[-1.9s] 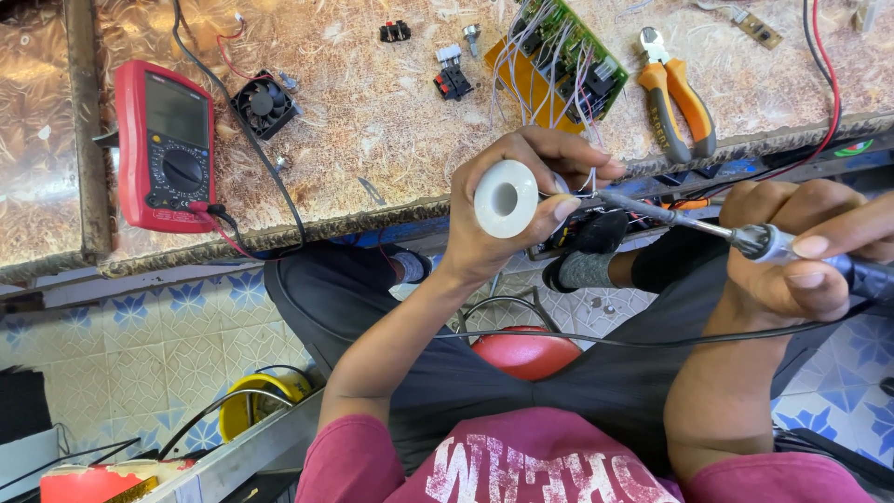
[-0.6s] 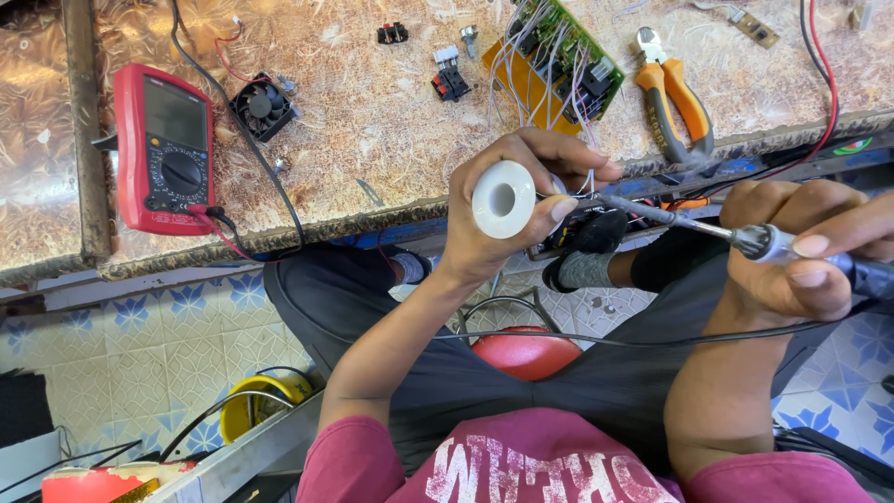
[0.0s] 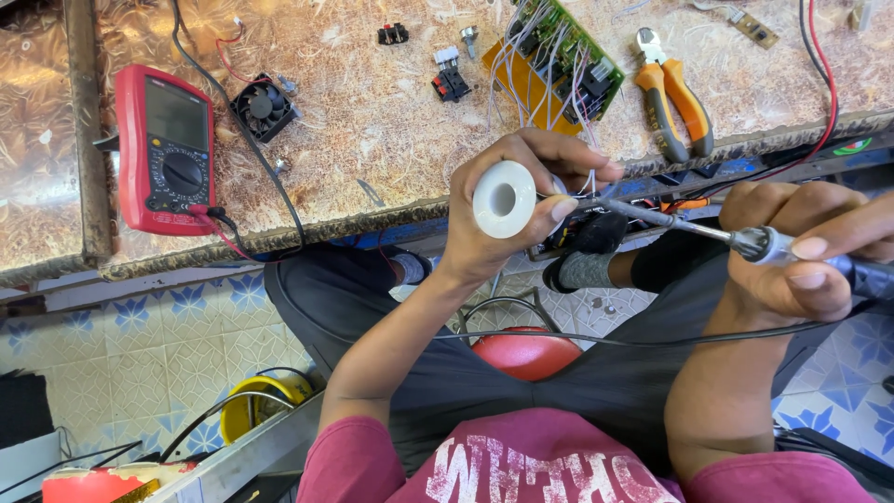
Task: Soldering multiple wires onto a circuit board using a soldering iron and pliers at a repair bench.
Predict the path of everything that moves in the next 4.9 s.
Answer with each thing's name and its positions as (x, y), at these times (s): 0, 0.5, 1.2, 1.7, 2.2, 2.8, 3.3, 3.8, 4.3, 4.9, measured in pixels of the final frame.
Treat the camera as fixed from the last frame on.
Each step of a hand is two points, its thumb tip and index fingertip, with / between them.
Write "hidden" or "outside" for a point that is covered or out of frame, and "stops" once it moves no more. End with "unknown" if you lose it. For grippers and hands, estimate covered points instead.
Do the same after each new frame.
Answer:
white solder spool: (503, 200) (514, 196) (483, 171) (436, 108) (438, 115) stops
soldering iron: (758, 246) (888, 223) (813, 120) (781, 135) (633, 204) (416, 127) (462, 146) (497, 158) (510, 161) (553, 181)
thin grey wire leads: (590, 151) (593, 150) (569, 163) (569, 163) (569, 163) (569, 163) (554, 173) (556, 168) (559, 167) (590, 163)
left hand: (566, 208)/(550, 194) (572, 206)/(561, 194) (541, 188)/(540, 158) (465, 119)/(450, 89) (606, 240)/(599, 245) (462, 180)/(473, 167) (526, 173)/(548, 163) (551, 188)/(578, 181) (560, 195)/(576, 176) (604, 222)/(602, 217)
right hand: (800, 265)/(817, 243) outside/(886, 200) (842, 120)/(844, 134) (805, 156)/(829, 147) (636, 229)/(656, 224) (600, 199)/(588, 191) (543, 242)/(541, 232) (541, 234)/(537, 238) (550, 235)/(546, 241) (613, 225)/(621, 240)

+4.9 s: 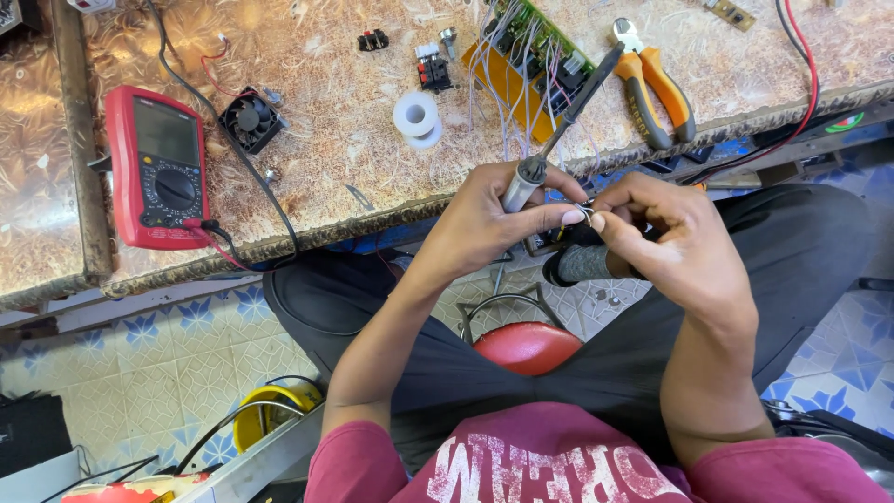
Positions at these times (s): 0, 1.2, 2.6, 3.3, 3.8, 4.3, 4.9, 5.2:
orange-handled cutting pliers: (641, 70) (641, 70) (586, 208) (592, 209) (593, 208) (602, 213) (660, 231) (662, 237)
thin grey wire leads: (562, 156) (578, 157) (531, 138) (534, 138) (547, 141) (556, 143) (551, 138) (561, 141)
left hand: (580, 214)/(579, 209) (590, 205)/(579, 210) (568, 186)/(572, 181) (566, 182)/(569, 181) (570, 183)/(572, 179) (578, 191)/(577, 188) (587, 176)/(589, 166) (598, 187)/(600, 175)
right hand: (592, 216)/(602, 231) (638, 120)/(696, 72) (551, 205)/(549, 197) (565, 211)/(567, 207) (561, 204)/(564, 200) (564, 199)/(577, 218) (610, 193)/(618, 180) (610, 202)/(616, 188)

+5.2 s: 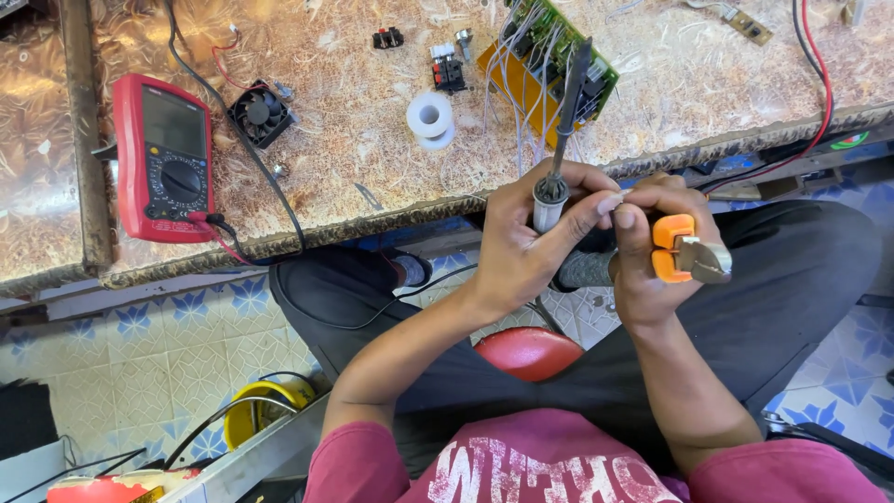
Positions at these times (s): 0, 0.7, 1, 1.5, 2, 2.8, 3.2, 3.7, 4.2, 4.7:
soldering iron: (550, 193) (528, 188) (516, 189) (523, 192) (525, 194) (527, 192) (529, 191) (543, 181) (528, 182) (527, 182)
orange-handled cutting pliers: (679, 251) (654, 204) (602, 217) (599, 219) (600, 219) (599, 222) (599, 223) (615, 208) (600, 219) (601, 218)
left hand: (618, 198)/(620, 186) (591, 189)/(586, 179) (574, 183)/(569, 176) (577, 185)/(569, 179) (581, 185)/(574, 182) (580, 186)/(572, 182) (576, 191)/(570, 190) (595, 187)/(591, 177) (588, 184)/(588, 178) (584, 185)/(584, 178)
right hand: (626, 213)/(631, 199) (599, 197)/(607, 183) (554, 221)/(562, 193) (571, 234)/(564, 208) (572, 231)/(566, 210) (575, 231)/(564, 215) (574, 238)/(562, 220) (594, 215)/(602, 203) (560, 224)/(570, 217) (570, 223)/(572, 215)

